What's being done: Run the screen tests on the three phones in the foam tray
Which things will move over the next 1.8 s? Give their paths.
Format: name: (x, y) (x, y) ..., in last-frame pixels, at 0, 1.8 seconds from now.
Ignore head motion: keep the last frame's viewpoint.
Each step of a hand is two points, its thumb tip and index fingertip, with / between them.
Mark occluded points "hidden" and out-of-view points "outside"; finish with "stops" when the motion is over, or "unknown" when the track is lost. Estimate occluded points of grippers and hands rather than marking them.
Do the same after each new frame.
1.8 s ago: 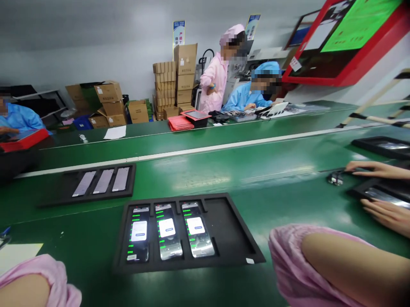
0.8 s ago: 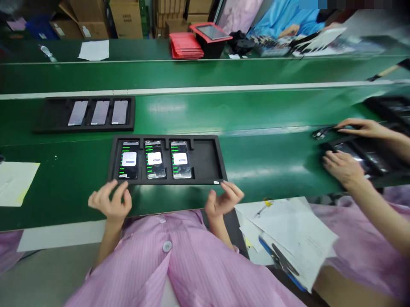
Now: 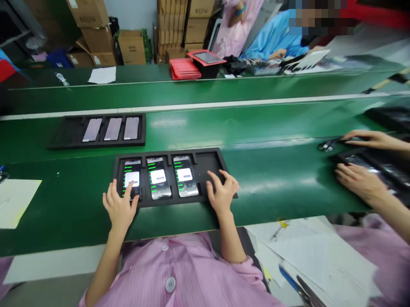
black foam tray with phones: (172, 177) (297, 172)
black foam tray with phones: (100, 130) (121, 124)
black smartphone: (92, 130) (109, 121)
left hand: (138, 193)/(133, 181) (128, 144)/(126, 138)

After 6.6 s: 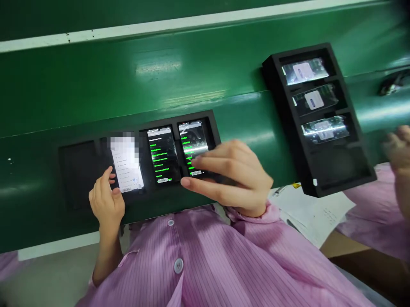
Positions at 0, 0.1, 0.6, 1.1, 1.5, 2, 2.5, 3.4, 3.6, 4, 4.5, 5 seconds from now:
left hand: (115, 186)/(110, 168) (116, 187)/(113, 169) (155, 197)/(141, 169) (165, 175)/(159, 160) (171, 188)/(160, 161) (129, 189)/(117, 171) (125, 173)/(113, 158) (118, 143)/(119, 139) (117, 143)/(119, 140) (122, 145)/(120, 139) (125, 160)/(120, 135) (123, 156)/(123, 138)
right hand: (200, 167)/(184, 165) (208, 165)/(194, 165) (203, 169)/(192, 158) (200, 155)/(191, 149) (201, 159)/(192, 155) (210, 158)/(198, 156) (184, 165)/(185, 154) (169, 166)/(173, 154) (174, 164)/(177, 152) (212, 136)/(208, 130) (177, 169)/(176, 158) (190, 156)/(194, 147)

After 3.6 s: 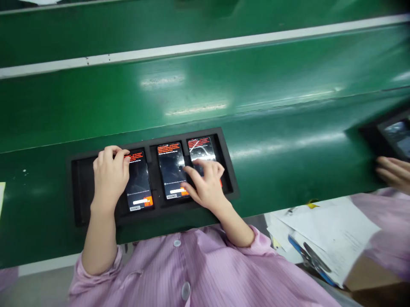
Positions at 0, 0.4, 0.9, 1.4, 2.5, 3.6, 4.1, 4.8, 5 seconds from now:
left hand: (127, 157)/(129, 154) (132, 160)/(130, 153) (135, 175)/(131, 151) (133, 171)/(134, 153) (131, 201)/(113, 176) (127, 190)/(132, 172) (122, 192)/(118, 172) (117, 212)/(126, 186) (120, 209)/(130, 188)
right hand: (183, 180)/(186, 168) (223, 154)/(218, 147) (187, 187)/(185, 174) (200, 173)/(203, 162) (180, 214)/(177, 196) (175, 197)/(182, 172) (196, 191)/(191, 183) (179, 201)/(182, 176) (175, 206)/(180, 178)

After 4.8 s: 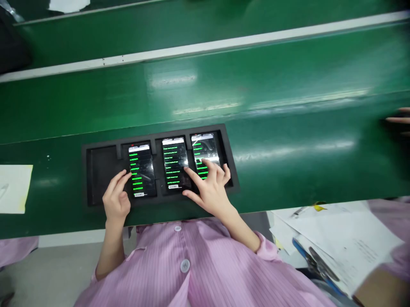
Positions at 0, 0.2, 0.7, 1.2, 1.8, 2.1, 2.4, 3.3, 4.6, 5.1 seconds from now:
black foam tray with phones: (159, 168) (159, 168) (159, 168) (159, 168) (159, 168) (159, 168) (159, 168) (159, 168) (158, 155) (161, 164)
black smartphone: (142, 171) (142, 171) (142, 171) (142, 171) (142, 171) (142, 171) (142, 171) (142, 171) (141, 157) (143, 168)
left hand: (125, 193)/(133, 174) (127, 190)/(136, 176) (129, 195)/(136, 174) (130, 193)/(133, 169) (151, 119)/(131, 97) (146, 111)/(128, 96) (110, 116)/(109, 109) (129, 178)/(117, 160) (97, 168)/(65, 159) (138, 183)/(117, 164)
right hand: (180, 190)/(185, 168) (177, 195)/(183, 170) (184, 188)/(186, 166) (206, 181)/(208, 164) (155, 136)/(158, 111) (165, 116)/(174, 96) (219, 84)/(210, 92) (176, 194)/(177, 171) (231, 161)/(245, 134) (183, 200)/(184, 179)

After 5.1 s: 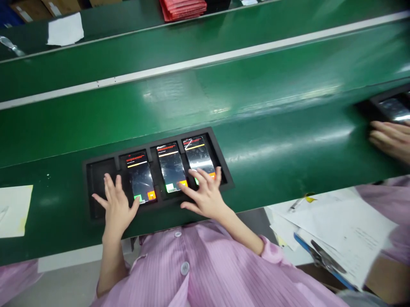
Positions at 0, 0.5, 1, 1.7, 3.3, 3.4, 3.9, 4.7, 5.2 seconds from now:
black foam tray with phones: (157, 172) (157, 172) (157, 172) (157, 172) (150, 179) (151, 177) (150, 168) (154, 168) (154, 168)
black smartphone: (141, 177) (141, 177) (141, 177) (141, 177) (133, 176) (133, 175) (129, 169) (138, 171) (138, 171)
left hand: (136, 193)/(115, 176) (135, 201)/(133, 183) (128, 203)/(127, 179) (138, 208)/(136, 183) (32, 246)/(9, 210) (43, 235)/(9, 209) (76, 213)/(45, 203) (126, 185)/(131, 175) (116, 186)/(117, 169)
right hand: (180, 205)/(179, 185) (184, 207)/(183, 176) (170, 197)/(174, 169) (209, 183)/(205, 166) (229, 181)/(216, 165) (228, 182)/(215, 164) (227, 179)/(222, 155) (191, 179)/(193, 160) (172, 176)/(175, 157)

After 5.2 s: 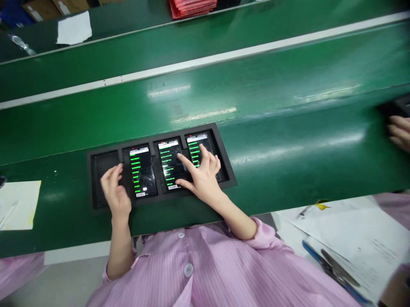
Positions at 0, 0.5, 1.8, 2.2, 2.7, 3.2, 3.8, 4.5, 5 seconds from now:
left hand: (121, 185)/(123, 168) (117, 183)/(115, 177) (133, 180)/(128, 168) (154, 163)/(138, 146) (152, 163)/(138, 144) (137, 162)/(123, 149) (133, 169)/(137, 158) (138, 181)/(138, 157) (137, 169)/(133, 159)
right hand: (177, 177)/(180, 158) (175, 192)/(172, 173) (209, 168)/(212, 159) (208, 153)/(212, 150) (201, 156)/(212, 151) (201, 156)/(212, 144) (177, 168)/(183, 151) (183, 186)/(184, 167) (175, 185)/(179, 166)

